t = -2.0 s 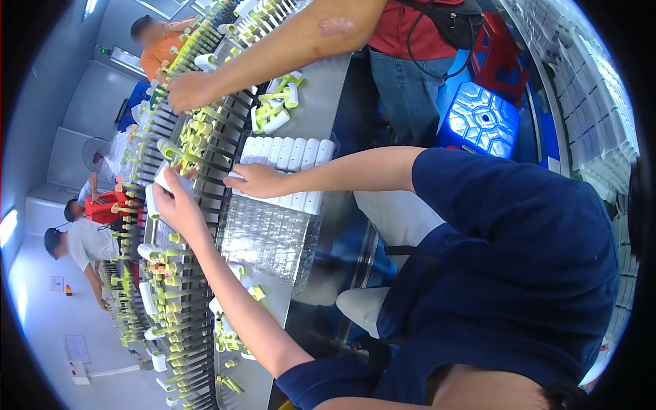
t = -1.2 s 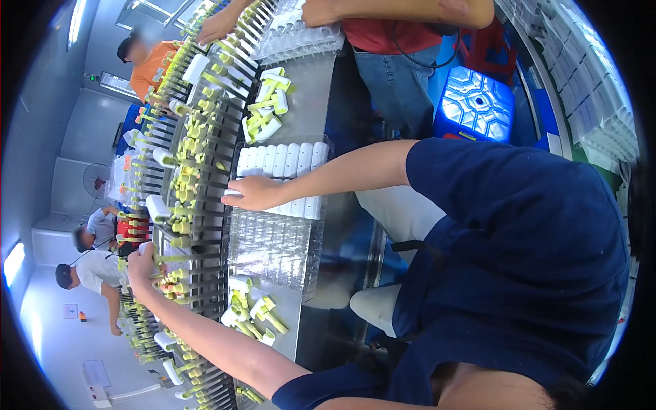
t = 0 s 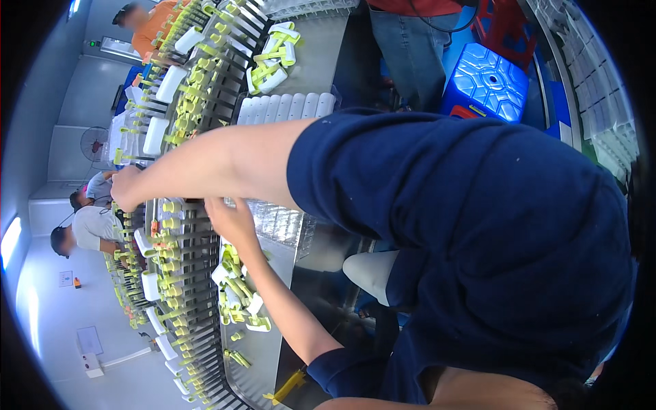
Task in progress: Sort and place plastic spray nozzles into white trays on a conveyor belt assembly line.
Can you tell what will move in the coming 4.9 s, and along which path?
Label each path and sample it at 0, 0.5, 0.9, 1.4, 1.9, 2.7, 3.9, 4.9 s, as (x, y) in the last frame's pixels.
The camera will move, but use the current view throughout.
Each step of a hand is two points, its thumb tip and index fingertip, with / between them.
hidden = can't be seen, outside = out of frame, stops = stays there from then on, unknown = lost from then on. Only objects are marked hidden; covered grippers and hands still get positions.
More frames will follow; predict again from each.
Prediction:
white plastic shell: hidden (233, 142) (226, 139) (219, 148) (221, 137) (212, 154) (133, 211) hidden
white plastic shell: (315, 160) (316, 159) (317, 158) (304, 153) (140, 135) hidden hidden hidden
white plastic shell: (300, 154) (300, 154) (300, 154) (300, 154) (300, 154) (293, 166) (234, 141) (229, 143)
white plastic shell: (236, 153) (236, 153) (236, 153) (236, 153) (236, 153) (236, 153) hidden (254, 141)
left hand: (228, 189)/(222, 188) (238, 139)/(231, 142) (227, 144)/(218, 140) (219, 141)/(216, 148) (222, 129)/(218, 137) (213, 147)/(209, 152) (144, 204)/(122, 209) (229, 139)/(226, 144)
right hand: (127, 207)/(122, 196) (159, 276)/(136, 266) (323, 159)/(315, 148) (319, 161)/(303, 150) (146, 137)/(152, 129) (307, 157)/(293, 153) (236, 146)/(225, 134) (251, 139)/(252, 139)

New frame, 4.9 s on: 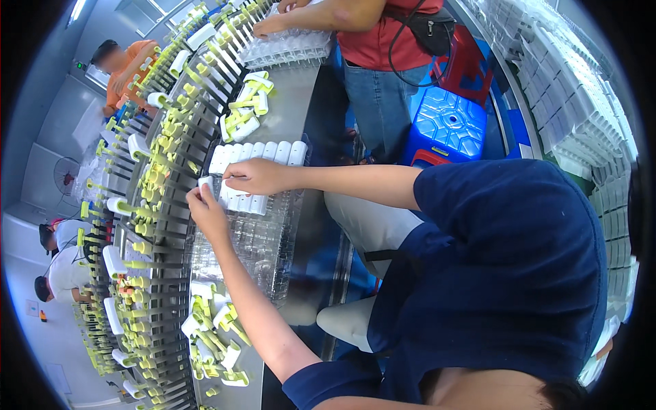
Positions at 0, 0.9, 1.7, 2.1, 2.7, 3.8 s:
white plastic shell: (206, 187) (190, 198) (191, 196) (192, 196) (192, 196) (197, 190)
left hand: (205, 185)/(202, 190) (194, 189)/(188, 192) stops
right hand: (227, 185)/(227, 186) (228, 193)/(227, 183) (232, 195)/(229, 184) stops

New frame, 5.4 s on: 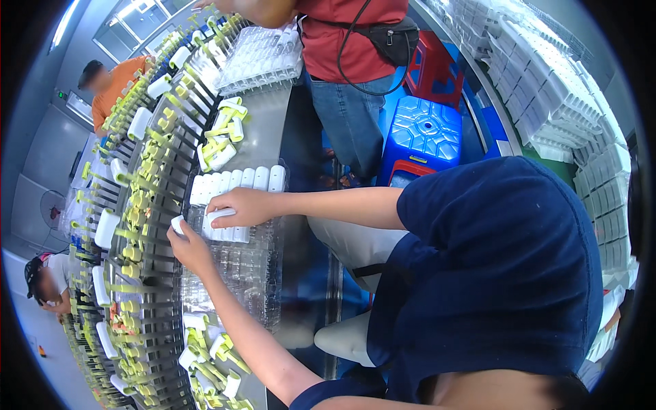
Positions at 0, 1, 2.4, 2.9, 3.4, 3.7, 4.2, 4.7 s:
white plastic shell: hidden (197, 268) hidden hidden hidden (229, 376) (214, 252) (214, 253)
left hand: (181, 221)/(173, 224) (184, 275)/(174, 271) (179, 224)/(172, 227) (178, 228)/(172, 230) (178, 223)/(171, 226) stops

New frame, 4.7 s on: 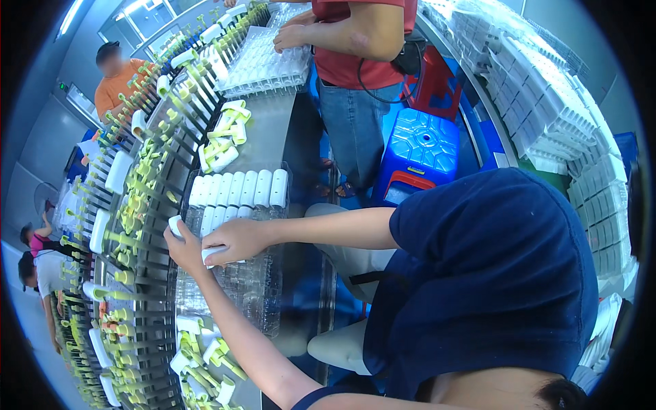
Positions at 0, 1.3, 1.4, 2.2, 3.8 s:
white plastic shell: (213, 253) (219, 270) (221, 268) (223, 269) hidden
right hand: (210, 265)/(213, 261) (224, 282)/(217, 274) stops

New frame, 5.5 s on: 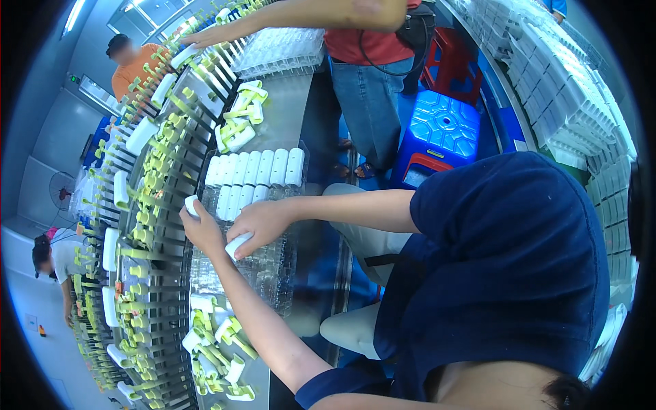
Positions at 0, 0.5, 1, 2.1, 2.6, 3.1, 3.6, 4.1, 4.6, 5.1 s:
white plastic shell: (193, 206) (192, 206) (192, 205) (190, 207) (190, 207) (185, 208) (101, 239) (99, 291) (103, 348) (122, 379)
white plastic shell: (239, 245) (238, 244) (239, 243) (238, 244) (237, 246) (237, 248) (235, 251) (236, 245) (194, 228) hidden
left hand: (194, 200)/(187, 205) (193, 201)/(186, 205) (194, 200)/(188, 204) (193, 201)/(186, 205) (192, 201)/(185, 205) (190, 204)/(182, 207) (100, 234)/(103, 247) (102, 272)/(95, 287) (99, 333)/(98, 347) (123, 370)/(117, 383)

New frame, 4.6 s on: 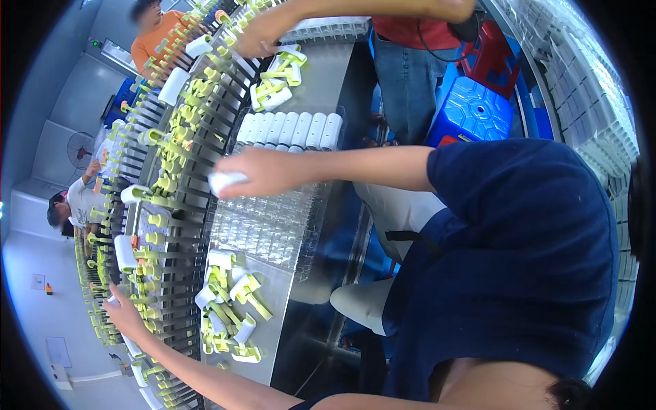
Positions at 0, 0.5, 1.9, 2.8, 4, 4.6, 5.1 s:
white plastic shell: (113, 301) (128, 333) hidden hidden hidden hidden hidden
white plastic shell: hidden hidden (216, 160) (121, 301) hidden hidden hidden
white plastic shell: (281, 156) (281, 156) (281, 156) (266, 172) (252, 156) (241, 160) (238, 161)
white plastic shell: (295, 155) (295, 155) (295, 155) hidden (279, 161) stops
left hand: (111, 285)/(107, 300) (131, 323)/(122, 337) (215, 166)/(208, 166) (123, 292)/(112, 301) (262, 165)/(258, 151) (224, 156)/(232, 154) (228, 156)/(232, 155)
right hand: (223, 199)/(223, 185) (138, 218)/(137, 212) (140, 152)/(130, 150) (264, 186)/(253, 181) (268, 152)/(265, 155) stops

